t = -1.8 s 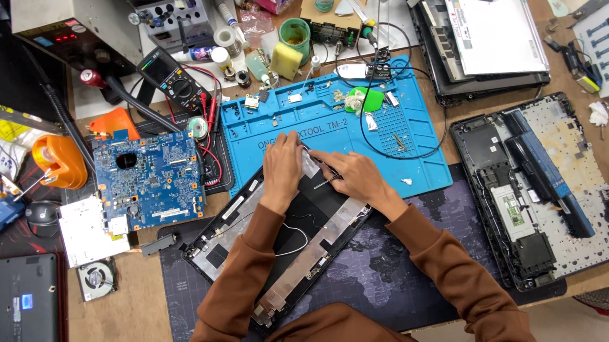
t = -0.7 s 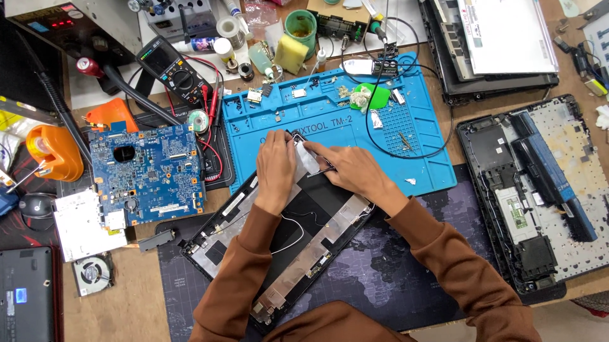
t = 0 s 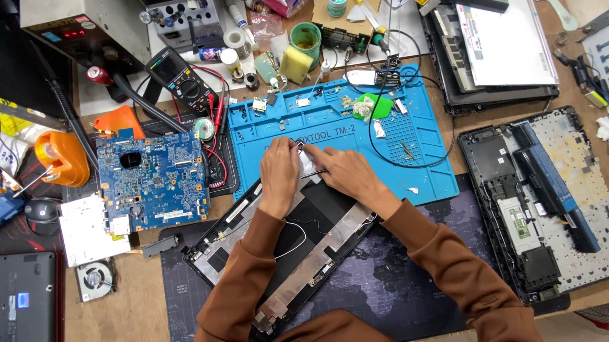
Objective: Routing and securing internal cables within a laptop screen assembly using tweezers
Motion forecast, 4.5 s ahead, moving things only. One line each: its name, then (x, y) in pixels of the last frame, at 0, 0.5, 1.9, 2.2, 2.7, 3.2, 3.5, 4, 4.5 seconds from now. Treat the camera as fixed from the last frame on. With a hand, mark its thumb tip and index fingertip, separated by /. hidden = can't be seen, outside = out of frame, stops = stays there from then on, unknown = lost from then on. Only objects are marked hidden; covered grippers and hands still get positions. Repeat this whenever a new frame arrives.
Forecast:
right hand: (318, 166)/(304, 147) (312, 160)/(300, 143) (310, 153)/(304, 145) stops

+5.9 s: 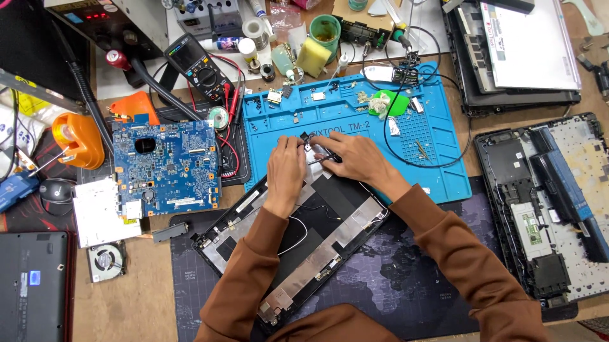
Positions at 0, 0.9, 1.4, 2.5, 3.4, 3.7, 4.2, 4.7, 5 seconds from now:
black laptop screen lid with foil lining: (291, 232) (290, 228) (293, 228) (295, 227) (293, 227) (291, 227) (304, 213) (301, 187) (319, 181)
dark metal tweezers: (324, 159) (327, 159) (328, 158) (329, 158) (351, 163) (363, 180) (364, 168) (378, 146) (370, 159)
thin white antenna wire: (305, 231) (302, 217) (293, 210) (248, 146) (218, 244) stops
left hand: (299, 147)/(302, 144) (304, 141)/(305, 142) (297, 139)/(295, 139) (247, 147)/(243, 139) (284, 155)/(282, 151) (284, 156)/(278, 157) (286, 147)/(281, 151) (236, 152)/(241, 143) (255, 148)/(257, 136)
right hand: (317, 159)/(313, 143) (315, 155)/(317, 140) (315, 154)/(314, 139) (315, 156)/(316, 140) (345, 168)/(344, 155) (356, 184)/(362, 180) (356, 173)/(361, 171) (373, 141)/(373, 136) (363, 154)/(362, 148)

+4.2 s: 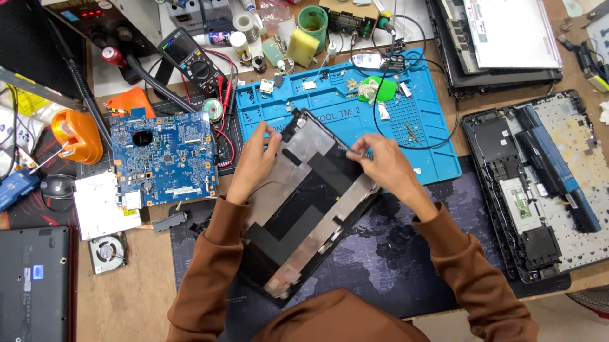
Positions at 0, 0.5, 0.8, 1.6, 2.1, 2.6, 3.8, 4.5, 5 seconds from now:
black laptop screen lid with foil lining: (301, 201) (297, 177) (314, 171) stops
dark metal tweezers: (356, 153) (368, 130) (361, 144) (291, 155) (236, 196) (233, 207) (252, 195) (252, 196) (248, 204)
thin black antenna wire: (284, 186) (284, 186) (284, 186) (267, 164) (215, 202) (215, 215) (247, 217) (245, 218) (251, 216)
left hand: (280, 136)/(275, 140) (232, 144)/(236, 135) (250, 139)/(251, 127) (267, 178)/(261, 155) (226, 209)/(235, 217) (236, 217)/(238, 230) (268, 222)/(262, 229) (266, 223)/(264, 220) (262, 221)/(267, 217)
right hand: (349, 159)/(353, 156) (363, 126)/(363, 121) (354, 140)/(354, 133) (304, 151)/(290, 146) (244, 189)/(231, 189) (227, 204)/(227, 194) (249, 207)/(245, 197) (252, 206)/(246, 193) (267, 192)/(264, 202)

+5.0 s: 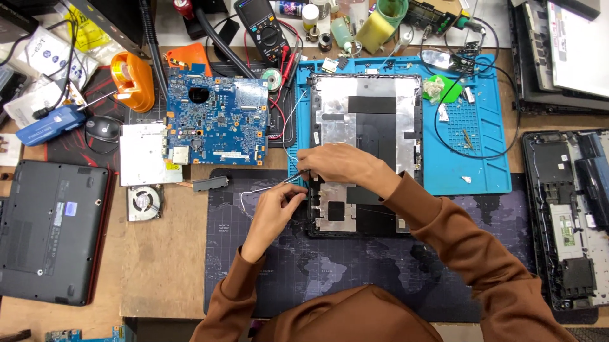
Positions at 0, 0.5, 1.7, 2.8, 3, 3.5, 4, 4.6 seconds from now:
dark metal tweezers: (294, 177) (296, 169) (301, 165) (302, 162) (301, 162) (302, 161) (303, 159) (302, 154)
thin white antenna wire: (283, 152) (283, 152) (283, 152) (283, 152) (283, 152) (283, 152) (284, 181) (293, 179)
thin black antenna wire: (307, 186) (310, 186) (310, 186) (311, 200) (310, 201) (309, 200) (309, 191) (310, 188)
left hand: (303, 197)/(308, 193) (307, 192)/(301, 192) (307, 190)/(306, 184) (306, 216)/(306, 213) (306, 215)/(305, 214) (304, 212)/(304, 210) (301, 196)/(302, 188) (307, 196)/(307, 194)
right hand: (315, 168)/(309, 178) (318, 167)/(308, 174) (319, 165)/(309, 168) (317, 164)/(310, 168) (318, 162)/(311, 169) (317, 162)/(308, 168) (318, 161)/(311, 167) (314, 168)/(312, 159)

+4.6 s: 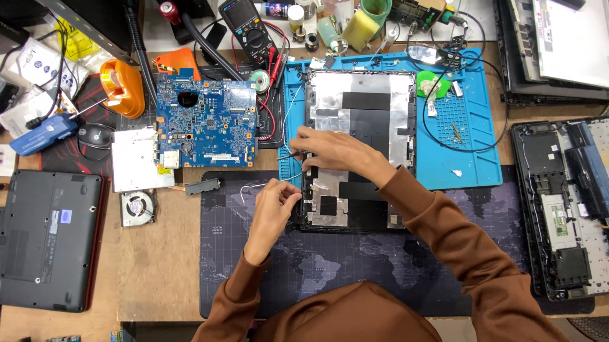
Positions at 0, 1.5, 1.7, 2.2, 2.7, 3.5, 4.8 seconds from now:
dark metal tweezers: (293, 155) (440, 147) (441, 161) stops
thin white antenna wire: (284, 180) (290, 155) stops
grey display cable with yellow connector: hidden outside outside outside outside outside (529, 97)
left hand: (300, 196)/(299, 194) (426, 145)/(425, 147) (461, 127)/(458, 129) (569, 41)/(569, 41) (580, 3)/outside outside (516, 30)/(522, 25)
right hand: (305, 168)/(302, 159) (450, 138)/(456, 133) (507, 98)/(517, 97) (606, 30)/outside outside outside (582, 49)/(576, 58)

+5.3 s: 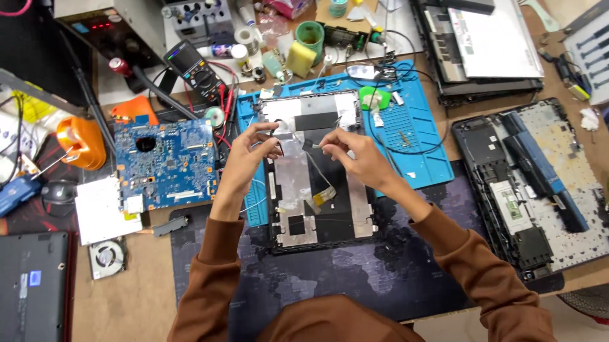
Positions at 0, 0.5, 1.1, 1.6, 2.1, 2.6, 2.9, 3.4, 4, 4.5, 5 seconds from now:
black laptop screen lid with foil lining: (317, 171) (317, 171) (320, 172) (310, 178) (306, 186) stops
dark metal tweezers: (393, 163) (393, 163) (393, 163) (393, 163) (393, 163) (393, 163) (393, 163) (390, 148) (313, 119) stops
grey display cable with yellow connector: (312, 161) (298, 199) (298, 199) (298, 199) (298, 199) (298, 199) (298, 199) (298, 199) (303, 200) (306, 193) (305, 193)
left hand: (273, 140)/(274, 123) (262, 151)/(256, 134) (271, 168)/(270, 152) (278, 236)/(277, 227) (284, 249)/(283, 253) (318, 237)/(323, 237) (354, 197)/(356, 191) (320, 166)/(317, 159) (249, 144)/(248, 141) (280, 141)/(284, 139) (281, 141)/(284, 140)
right hand: (327, 148)/(322, 147) (359, 155)/(360, 143) (362, 162)/(371, 144) (324, 131)/(315, 120) (293, 138)/(289, 133) (328, 128)/(323, 125) (381, 138)/(379, 132) (397, 158)/(395, 149) (312, 122)/(312, 116) stops

